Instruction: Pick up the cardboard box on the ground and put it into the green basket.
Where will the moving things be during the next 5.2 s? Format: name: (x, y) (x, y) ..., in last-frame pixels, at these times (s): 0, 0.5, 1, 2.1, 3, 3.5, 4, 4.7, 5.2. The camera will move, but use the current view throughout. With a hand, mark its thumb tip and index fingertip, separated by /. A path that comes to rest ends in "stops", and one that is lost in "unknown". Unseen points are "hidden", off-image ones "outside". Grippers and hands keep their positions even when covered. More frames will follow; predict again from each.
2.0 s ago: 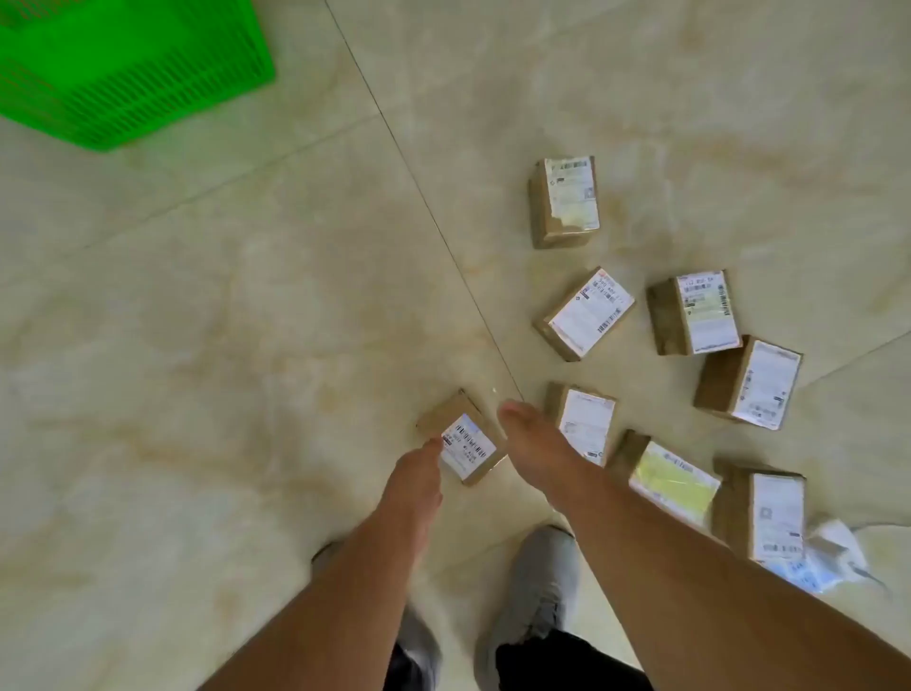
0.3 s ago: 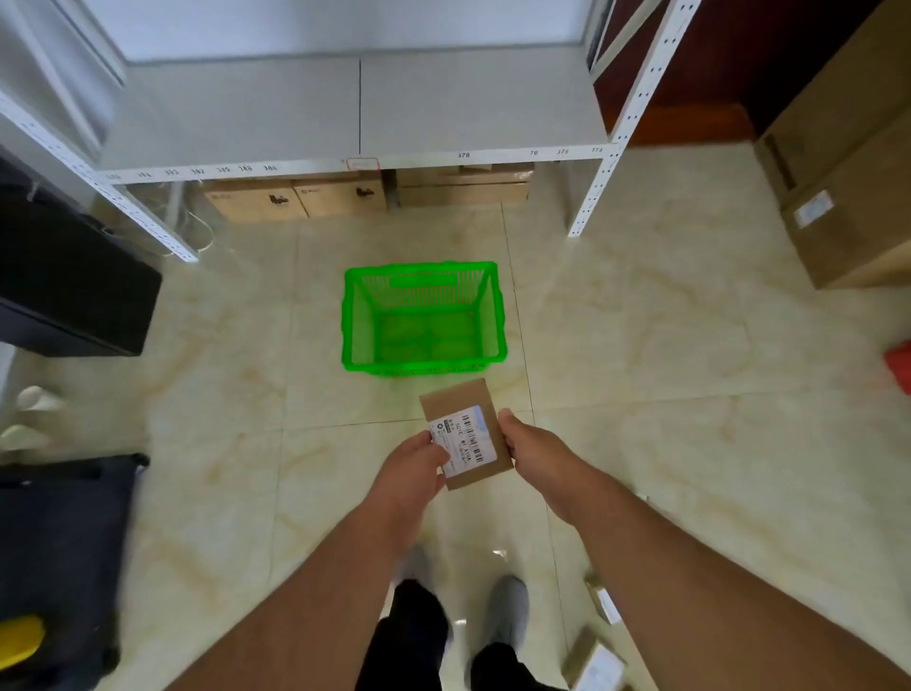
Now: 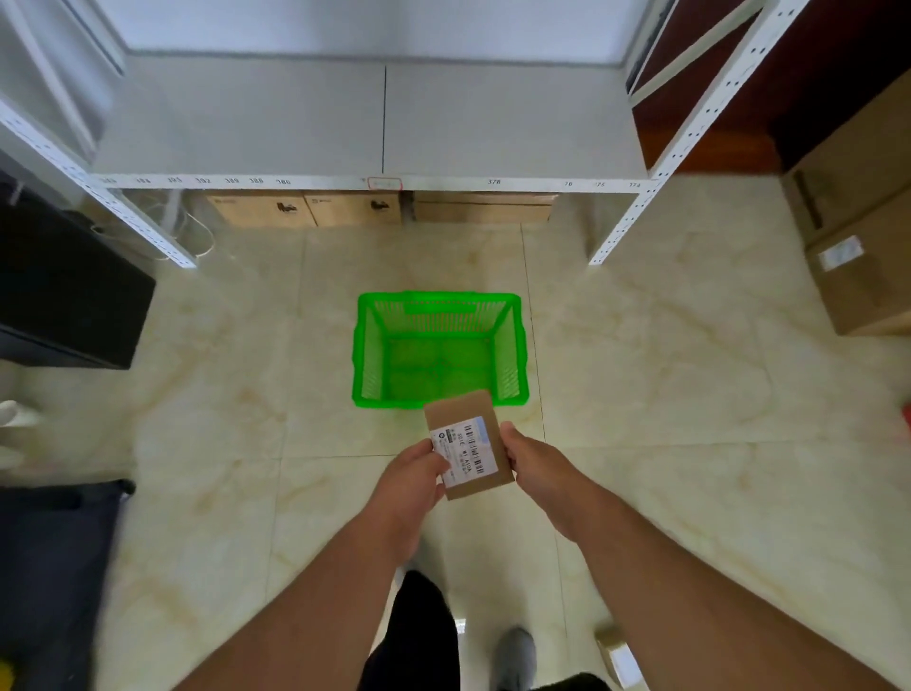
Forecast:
small cardboard box with square white label: (468, 445) (442, 332) (420, 337) (403, 346) stops
left hand: (443, 468)/(467, 447) (431, 343)/(445, 325) (420, 349)/(424, 336) (414, 354)/(415, 354) (526, 443)/(513, 429) (626, 610)/(599, 575) outside/(628, 656) outside outside
right hand: (503, 422)/(472, 454) (463, 302)/(444, 330) (430, 316)/(429, 334) (443, 343)/(440, 341) (582, 478)/(579, 484) (676, 683)/(656, 682) outside outside outside

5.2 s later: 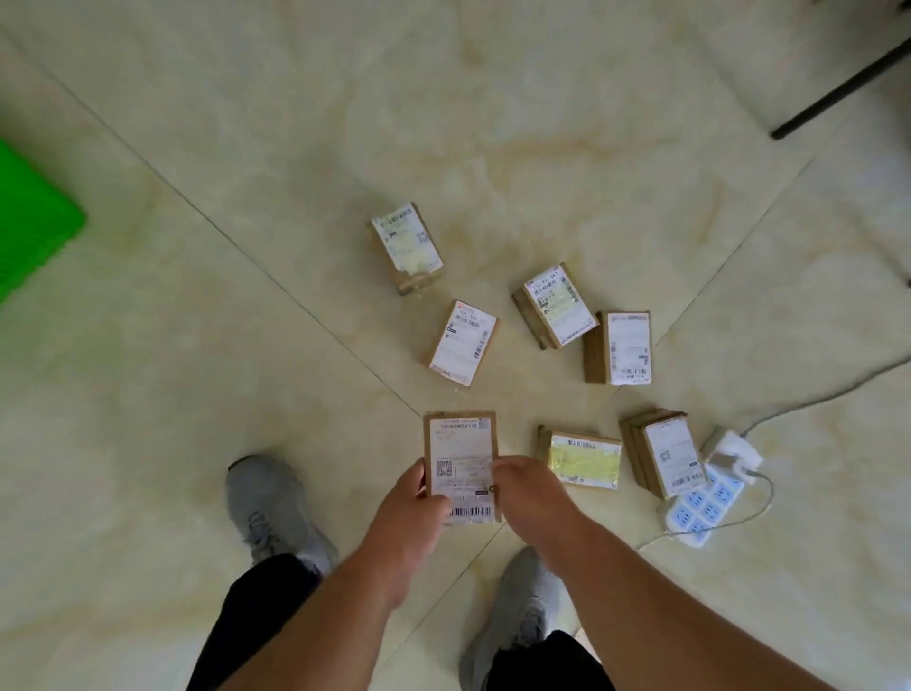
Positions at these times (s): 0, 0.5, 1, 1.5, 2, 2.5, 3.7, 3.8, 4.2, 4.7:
cardboard box with white QR label: (461, 466) outside hidden outside outside outside outside stops
right hand: (500, 469)/(479, 485) outside unknown

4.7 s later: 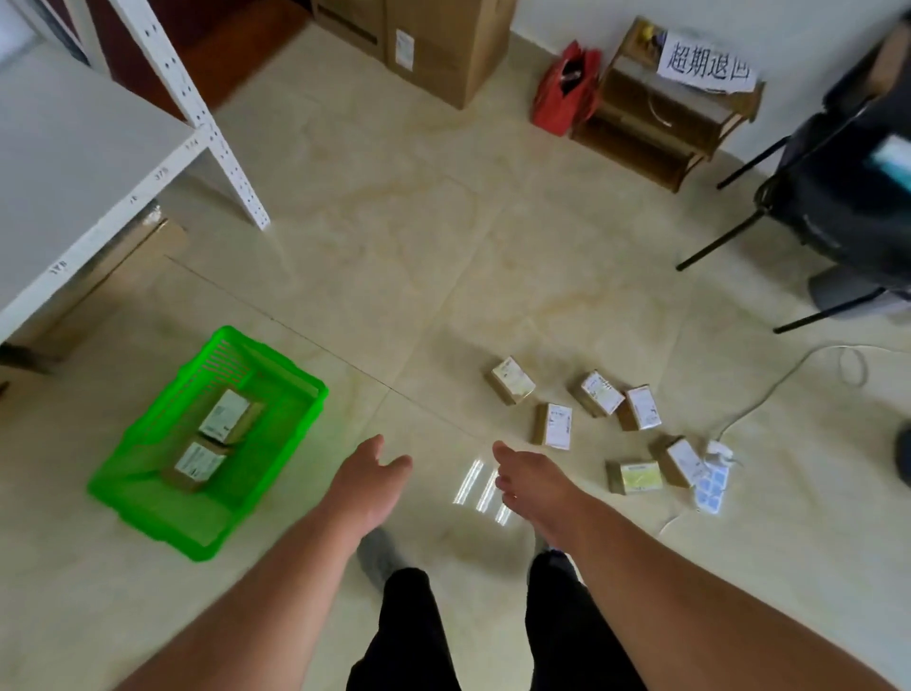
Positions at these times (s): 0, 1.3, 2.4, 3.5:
cardboard box with yellow label: (635, 476) (635, 476) (638, 481) (444, 530)
left hand: (407, 454)/(379, 433) (653, 471)/(630, 453) (651, 499)/(649, 491) (497, 597)/(468, 537)
right hand: (491, 443)/(495, 478) (707, 483)/(710, 493) (652, 466)/(645, 468) (471, 493)/(443, 508)

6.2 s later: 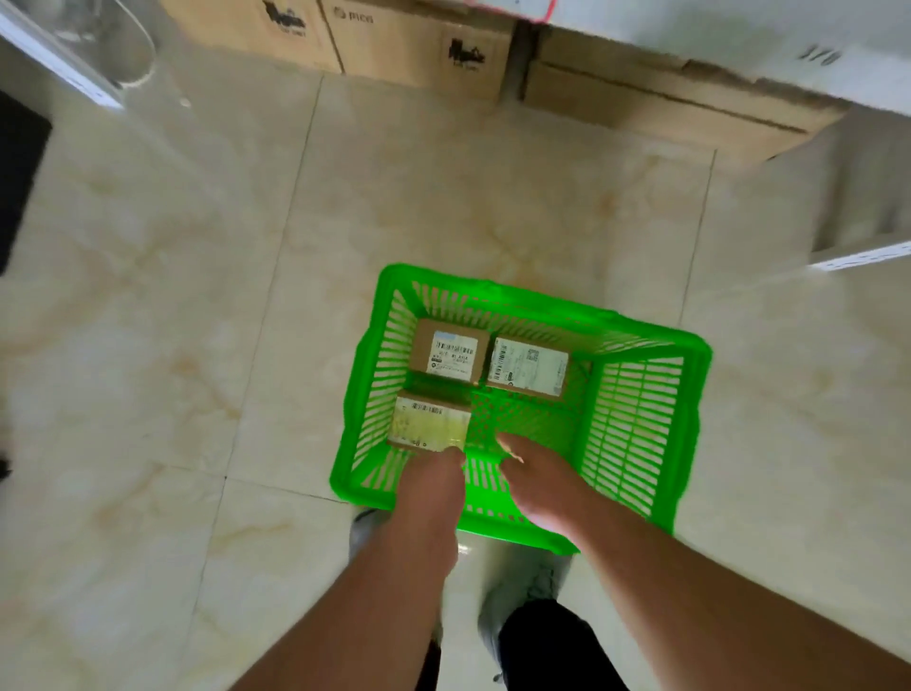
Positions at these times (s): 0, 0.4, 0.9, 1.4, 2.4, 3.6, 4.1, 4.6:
left hand: (456, 458)/(454, 463) outside unknown
right hand: (506, 457)/(497, 432) outside/(766, 674) unknown

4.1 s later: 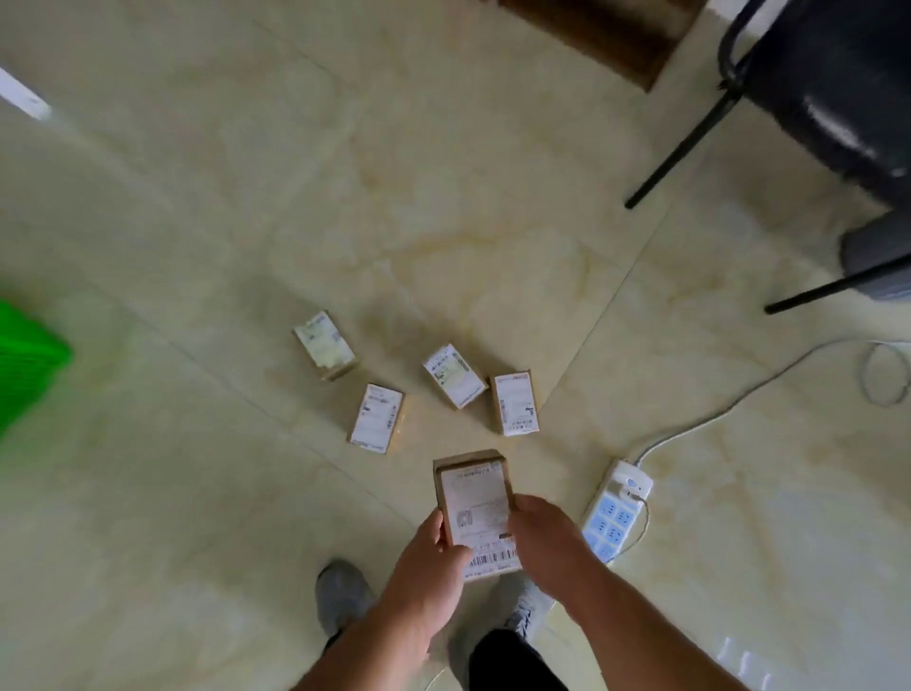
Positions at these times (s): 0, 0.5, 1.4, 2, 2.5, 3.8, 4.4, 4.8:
cardboard box with white QR label: (477, 516) outside outside outside outside outside stops
left hand: (471, 552)/(486, 519) outside outside outside outside outside outside outside
right hand: (514, 517)/(493, 520) outside outside outside outside outside outside outside

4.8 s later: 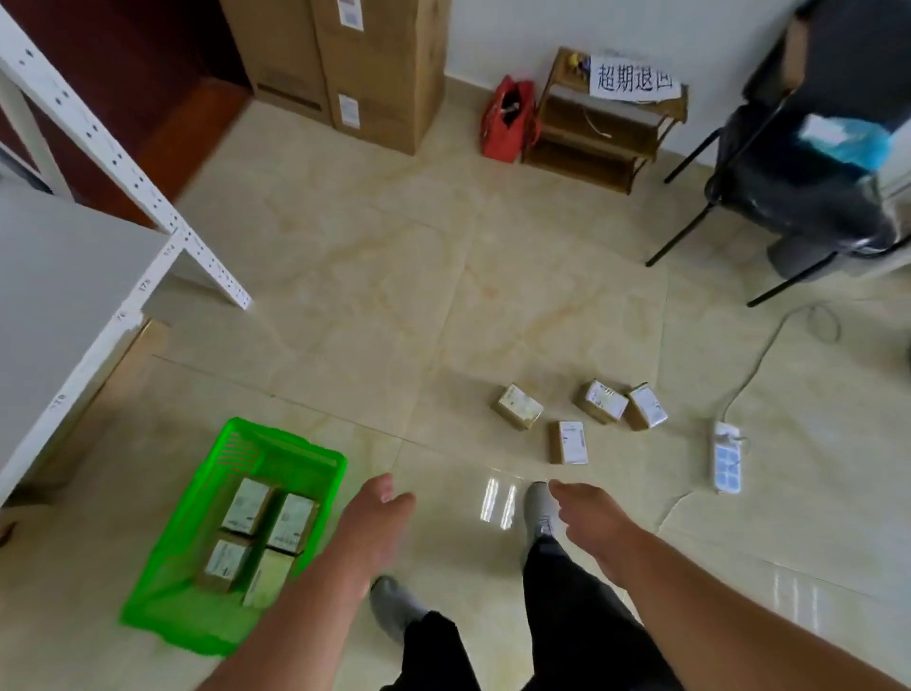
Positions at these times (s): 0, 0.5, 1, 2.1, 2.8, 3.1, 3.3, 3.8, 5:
cardboard box with red-logo white label: (569, 442) (569, 442) (569, 442) (483, 439) (297, 512) (271, 487) (264, 476) (255, 469) (240, 465)
left hand: (409, 496)/(393, 476) (550, 456)/(530, 450) (570, 441)/(557, 441) (483, 455)/(480, 440) (306, 536)/(294, 517) (283, 508)/(275, 491) (277, 493)/(270, 477) (264, 487)/(261, 473) (267, 494)/(258, 494)
right hand: (549, 484)/(549, 505) (640, 437)/(636, 447) (597, 431)/(595, 443) (504, 436)/(482, 435) (314, 506)/(298, 508) (284, 478)/(270, 480) (278, 472)/(267, 471) (265, 476)/(261, 471) (274, 473)/(274, 479)

